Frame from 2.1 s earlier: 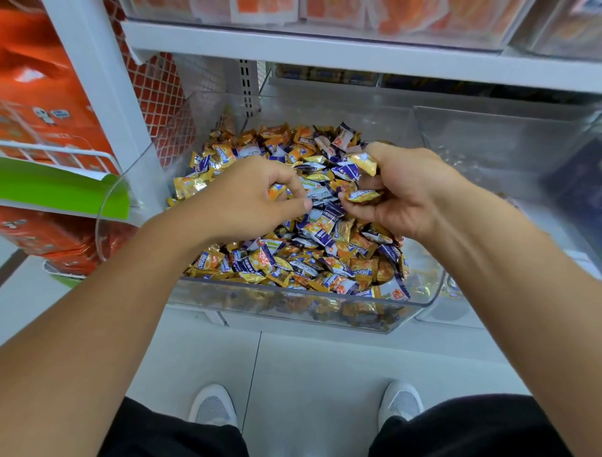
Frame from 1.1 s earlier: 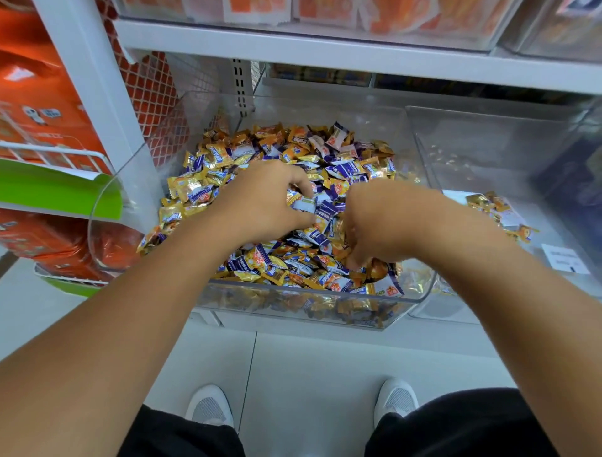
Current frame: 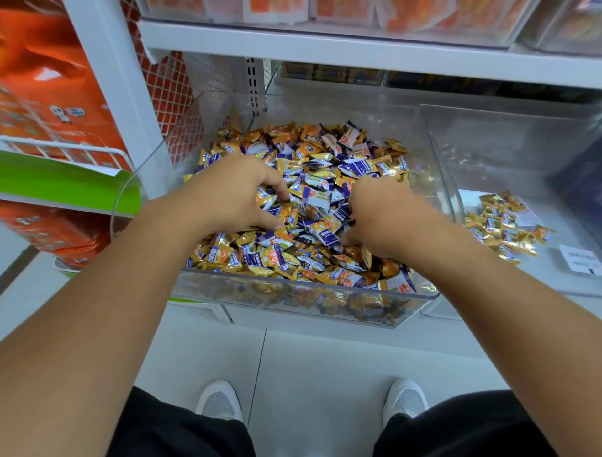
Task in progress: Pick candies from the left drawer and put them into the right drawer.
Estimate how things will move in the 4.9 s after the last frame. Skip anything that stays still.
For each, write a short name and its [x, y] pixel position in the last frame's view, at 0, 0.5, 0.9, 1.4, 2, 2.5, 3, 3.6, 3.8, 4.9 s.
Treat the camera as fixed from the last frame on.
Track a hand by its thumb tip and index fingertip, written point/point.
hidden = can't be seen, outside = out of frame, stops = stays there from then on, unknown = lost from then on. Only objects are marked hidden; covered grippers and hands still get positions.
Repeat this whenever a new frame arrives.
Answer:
handful of gold-wrapped candies: hidden [350, 164] [366, 156] hidden hidden hidden [366, 184] [380, 169] [382, 168] hidden
small bunch of gold-wrapped candies: [265, 198] [264, 199] [262, 173] [284, 196] [280, 178] [276, 160] [282, 180] hidden hidden hidden
left hand: [284, 226]/[290, 198] [282, 231]/[287, 209] [301, 188]/[284, 188] [298, 218]/[296, 211] [286, 225]/[288, 211] [288, 163]/[270, 180] [306, 184]/[309, 189] [298, 174]/[290, 197] [310, 190]/[304, 211] [305, 205]/[297, 205]
right hand: [345, 234]/[365, 217] [336, 146]/[333, 154] [359, 141]/[327, 139] [356, 241]/[373, 219] [360, 232]/[371, 225] [347, 232]/[364, 223] [347, 167]/[356, 166] [350, 164]/[348, 133] [368, 155]/[342, 131] [365, 268]/[386, 247]

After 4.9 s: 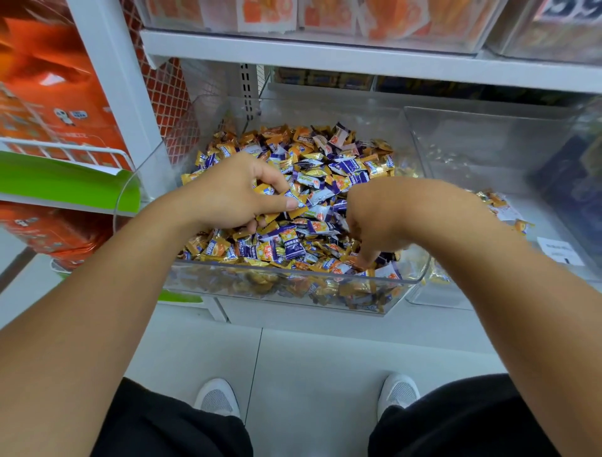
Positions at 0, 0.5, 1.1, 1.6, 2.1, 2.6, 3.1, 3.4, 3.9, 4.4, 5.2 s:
handful of gold-wrapped candies: hidden [451, 178] [521, 201] hidden hidden hidden hidden hidden hidden hidden hidden
small bunch of gold-wrapped candies: hidden [308, 176] [497, 178] hidden hidden hidden hidden hidden hidden hidden hidden
left hand: [298, 200]/[290, 201] [336, 165]/[331, 170] [498, 171]/[488, 184] [459, 177]/[473, 160] [310, 259]/[309, 222] [288, 216]/[299, 195] [296, 204]/[306, 183] [301, 190]/[304, 178] [317, 200]/[314, 170] [262, 164]/[278, 158] [308, 187]/[291, 179]
right hand: [355, 258]/[374, 238] [405, 156]/[393, 164] [538, 176]/[501, 185] [593, 121]/[495, 163] [388, 202]/[378, 201] [370, 186]/[361, 189] [371, 201]/[364, 190] [369, 181]/[362, 181] [322, 185]/[344, 202] [321, 189]/[320, 169] [321, 136]/[338, 156]

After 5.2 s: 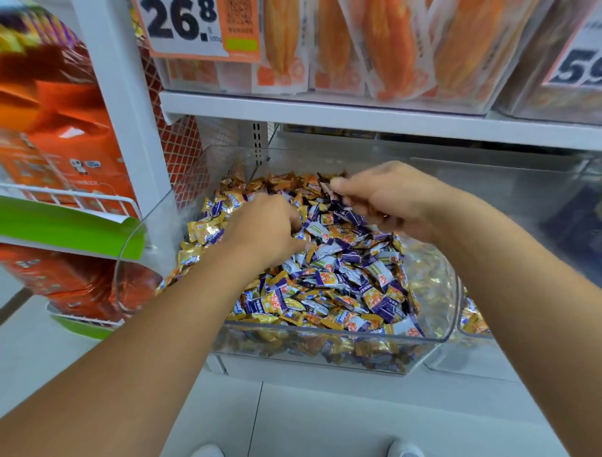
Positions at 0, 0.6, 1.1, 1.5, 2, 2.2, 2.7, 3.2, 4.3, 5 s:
handful of gold-wrapped candies: hidden hidden [345, 202] hidden hidden hidden [375, 209] [544, 258] hidden hidden
small bunch of gold-wrapped candies: hidden [296, 223] [260, 187] [295, 215] [281, 212] [283, 215] [291, 219] [532, 241] hidden hidden
left hand: [316, 236]/[298, 227] [309, 227]/[297, 221] [266, 181]/[264, 211] [302, 218]/[290, 214] [294, 191]/[308, 201] [296, 201]/[302, 207] [299, 202]/[313, 217] [545, 239]/[523, 240] [297, 248]/[285, 220] [262, 190]/[267, 189]
right hand: [330, 187]/[347, 207] [330, 238]/[353, 227] [323, 189]/[328, 206] [350, 237]/[351, 215] [363, 219]/[359, 206] [359, 226]/[360, 218] [336, 190]/[341, 210] [525, 220]/[504, 233] [347, 256]/[342, 223] [325, 213]/[318, 174]

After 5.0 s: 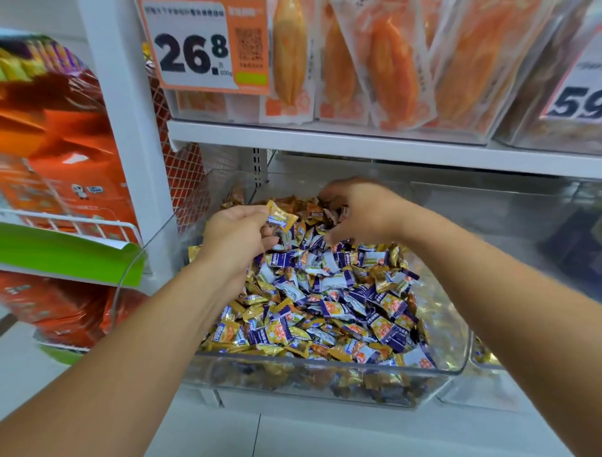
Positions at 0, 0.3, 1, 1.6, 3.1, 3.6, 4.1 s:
handful of gold-wrapped candies: hidden hidden [374, 241] hidden hidden [337, 262] hidden
small bunch of gold-wrapped candies: [278, 218] [247, 226] [306, 252] [275, 208] [269, 290] [231, 263] [210, 291]
left hand: [265, 214]/[270, 213] [235, 218]/[244, 214] [319, 258]/[306, 232] [285, 205]/[275, 197] [295, 332]/[288, 304] [272, 305]/[255, 287] [224, 346]/[220, 313]
right hand: [328, 237]/[320, 198] [322, 238]/[314, 223] [344, 227]/[341, 237] [337, 222]/[345, 243] [335, 265]/[366, 271] [303, 241]/[316, 250] [256, 338]/[246, 345]

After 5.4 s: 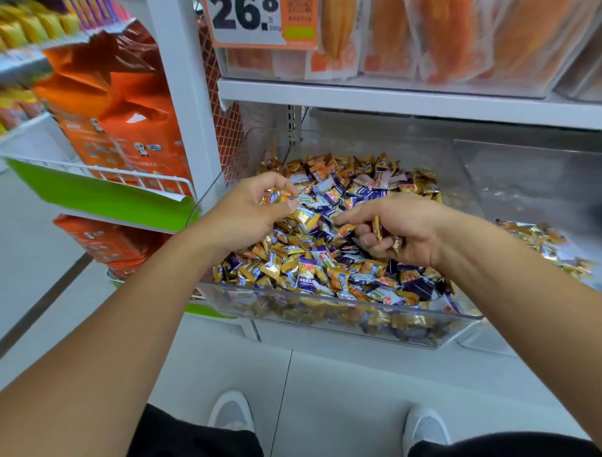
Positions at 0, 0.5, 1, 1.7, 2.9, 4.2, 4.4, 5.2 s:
handful of gold-wrapped candies: [386, 234] [359, 229] [439, 224] [574, 214] hidden hidden hidden hidden
small bunch of gold-wrapped candies: [277, 197] [282, 197] [278, 198] [466, 178] hidden hidden hidden hidden
left hand: [295, 202]/[300, 197] [289, 203]/[298, 206] [300, 203]/[297, 206] [493, 188]/[494, 185] [416, 252]/[413, 230] [329, 230]/[322, 228] [319, 279]/[315, 264] [309, 290]/[310, 278]
right hand: [347, 222]/[335, 226] [333, 217]/[347, 228] [321, 233]/[348, 257] [549, 191]/[553, 196] [562, 207]/[553, 203] [361, 169]/[354, 178] [358, 196]/[355, 190] [314, 282]/[340, 268]

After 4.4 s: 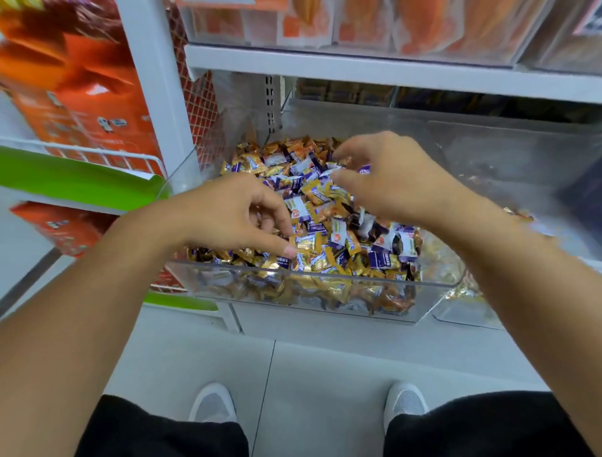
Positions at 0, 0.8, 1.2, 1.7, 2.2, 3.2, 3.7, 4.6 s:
handful of gold-wrapped candies: hidden hidden hidden hidden hidden [359, 204] [430, 200] [557, 193]
small bunch of gold-wrapped candies: hidden hidden hidden [262, 229] [261, 235] [254, 227] [250, 222] [491, 169]
left hand: [296, 254]/[291, 241] [285, 265]/[287, 256] [294, 264]/[301, 267] [267, 217]/[284, 227] [278, 277]/[283, 259] [322, 276]/[290, 285] [275, 257]/[275, 244] [495, 172]/[500, 166]
right hand: [334, 170]/[332, 166] [291, 259]/[317, 243] [339, 183]/[329, 198] [314, 252]/[340, 263] [320, 266]/[322, 263] [325, 167]/[346, 204] [342, 289]/[359, 301] [544, 161]/[535, 177]

